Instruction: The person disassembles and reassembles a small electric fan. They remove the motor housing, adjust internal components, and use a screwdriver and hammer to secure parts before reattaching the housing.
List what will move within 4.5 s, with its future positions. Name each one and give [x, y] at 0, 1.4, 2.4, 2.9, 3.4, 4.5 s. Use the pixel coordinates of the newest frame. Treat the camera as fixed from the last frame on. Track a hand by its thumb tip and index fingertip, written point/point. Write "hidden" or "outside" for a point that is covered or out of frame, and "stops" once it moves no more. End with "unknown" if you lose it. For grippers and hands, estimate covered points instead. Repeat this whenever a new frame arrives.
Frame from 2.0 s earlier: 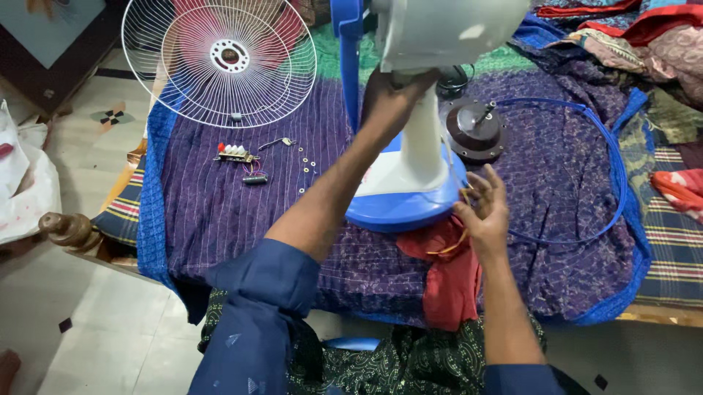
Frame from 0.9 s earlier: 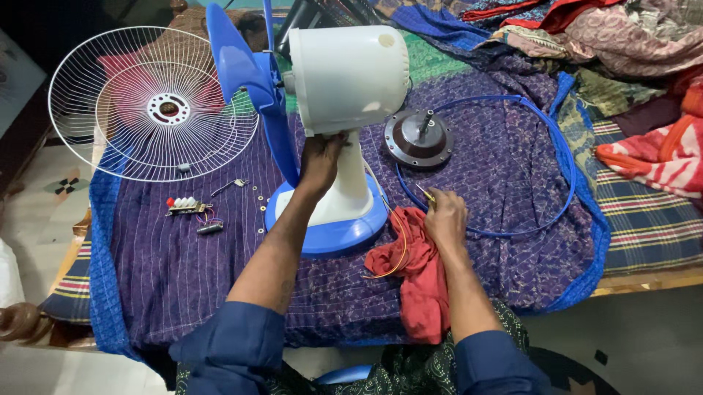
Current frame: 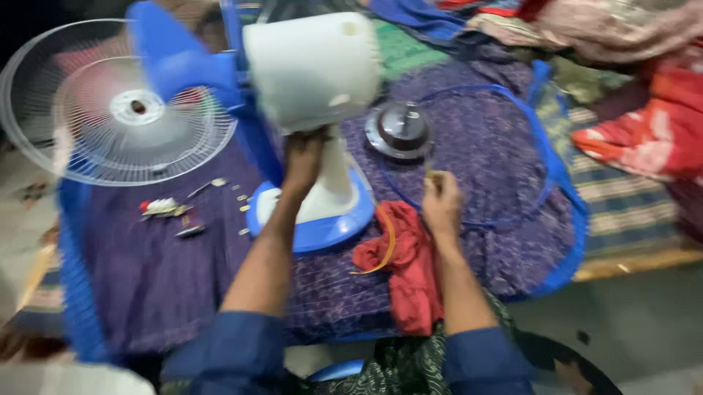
blue and white table fan: [311, 121] [347, 171] [320, 117] [328, 116] stops
yellow screwdriver: [429, 176] hidden [382, 191] [361, 169] stops
left hand: [321, 132]/[327, 127] [349, 108]/[344, 99] [340, 118]/[344, 110] [342, 122]/[341, 110] [343, 123]/[346, 116] [344, 123]/[347, 116]
right hand: [429, 178]/[432, 175] [376, 186]/[378, 181] [377, 200]/[382, 180] [361, 175]/[365, 164] stops

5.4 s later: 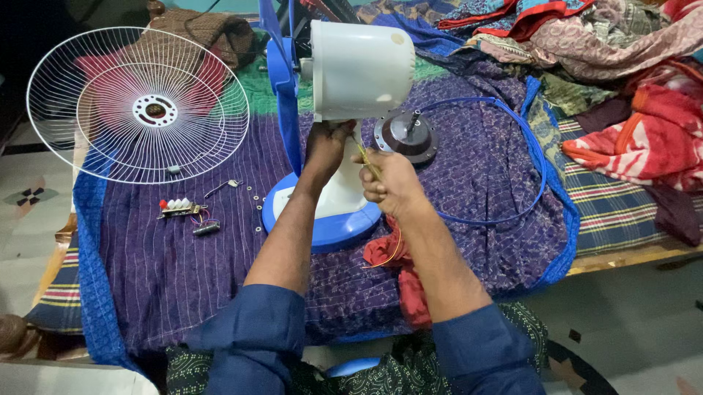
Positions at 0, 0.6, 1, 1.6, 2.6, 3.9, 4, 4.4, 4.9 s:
yellow screwdriver: [368, 160] [363, 151] [362, 154] [395, 167] [392, 25] [408, 36] [409, 36] [408, 36] [413, 38]
right hand: [371, 154]/[358, 161] [362, 160]/[364, 148] [360, 158]/[364, 149] [393, 173]/[391, 168] [373, 36]/[371, 35] [396, 39]/[386, 51] [399, 39]/[392, 51] [397, 39]/[387, 53] [404, 42]/[393, 58]

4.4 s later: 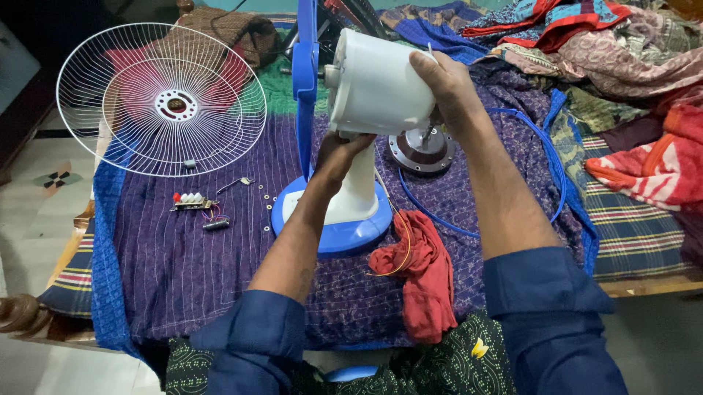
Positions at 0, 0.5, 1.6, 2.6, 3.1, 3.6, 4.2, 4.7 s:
yellow screwdriver: [431, 53] [436, 55] hidden [452, 202] stops
left hand: [373, 136]/[367, 126] [378, 135]/[373, 119] [383, 137]/[379, 123] [380, 131]/[377, 126] [382, 128]/[378, 122] [388, 151]/[382, 145] [390, 140]/[380, 128] [387, 138]/[380, 130]
right hand: [420, 56]/[409, 68] [426, 59]/[415, 73] [415, 54]/[409, 51] [449, 193]/[465, 183] [430, 222]/[429, 217] [425, 224]/[424, 220] stops

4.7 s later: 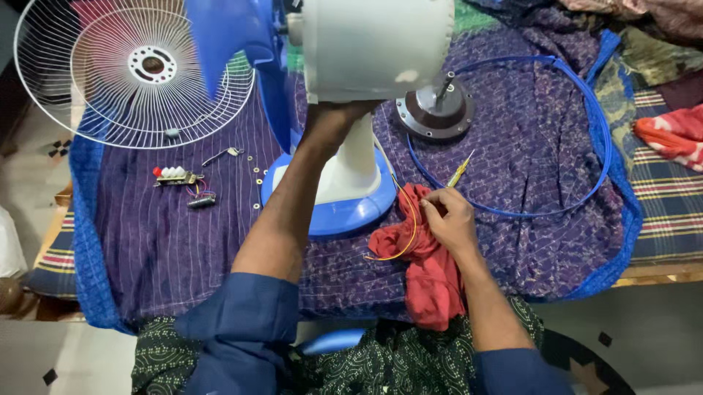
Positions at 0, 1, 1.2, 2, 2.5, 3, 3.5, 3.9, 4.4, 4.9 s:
left hand: [379, 102]/[371, 92] [377, 101]/[370, 81] [382, 102]/[366, 70] [376, 97]/[372, 83] [376, 100]/[376, 87] [377, 102]/[372, 89] [381, 101]/[378, 86] [379, 102]/[373, 90] [377, 102]/[372, 89] [375, 104]/[374, 96]
right hand: [426, 203]/[428, 200] [274, 14]/outside [285, 32]/outside [396, 130]/[400, 123] [386, 139]/[386, 135] [389, 146]/[385, 140] [404, 171]/[397, 156] [406, 170]/[402, 159] [406, 172]/[406, 165] [401, 180]/[401, 177]

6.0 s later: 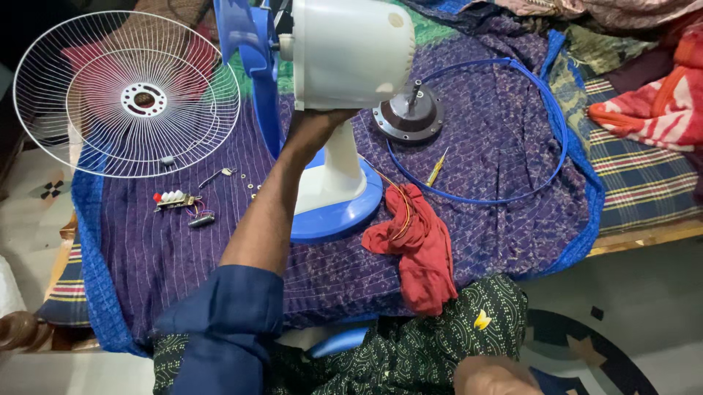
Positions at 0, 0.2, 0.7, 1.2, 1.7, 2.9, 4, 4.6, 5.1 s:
left hand: [359, 108]/[351, 93] [359, 109]/[353, 95] [358, 109]/[350, 94] [361, 110]/[354, 97] [361, 110]/[356, 97] [360, 115]/[358, 112] [359, 119]/[354, 112] [358, 115]/[350, 99] [358, 113]/[347, 118]
right hand: [425, 384]/outside [426, 390]/outside [398, 355]/[393, 372] [364, 166]/[363, 164] [369, 151]/[356, 160] [331, 180]/[344, 156] [331, 177]/[344, 158] [390, 139]/[415, 100] [309, 113]/outside

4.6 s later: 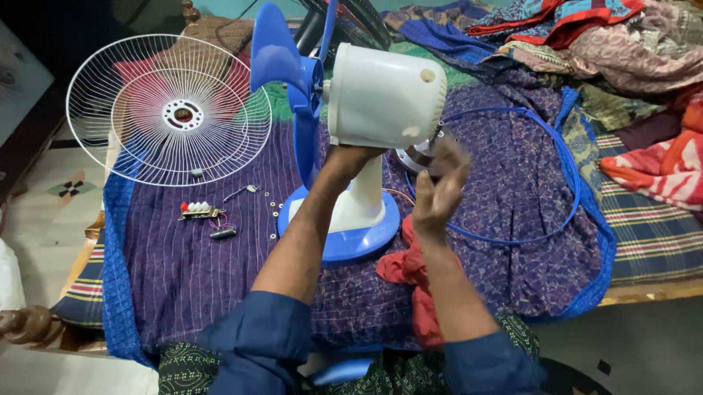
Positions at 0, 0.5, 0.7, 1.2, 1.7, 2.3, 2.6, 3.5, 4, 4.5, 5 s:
left hand: [385, 146]/[379, 131] [384, 143]/[372, 146] [381, 159]/[361, 140] [366, 162]/[352, 156] [380, 197]/[361, 171] [381, 161]/[359, 148] [384, 165]/[362, 145] [384, 194]/[360, 162] [386, 205]/[369, 174] [378, 208]/[370, 172] [304, 172]/[325, 164]
right hand: [422, 172]/[446, 139] [351, 142]/[343, 39] [357, 141]/[346, 41] [359, 140]/[350, 44] [364, 139]/[369, 37] [363, 142]/[360, 40] [364, 142]/[354, 46] [362, 143]/[355, 45] [361, 142]/[360, 45] [368, 140]/[364, 49] [367, 138]/[372, 46]

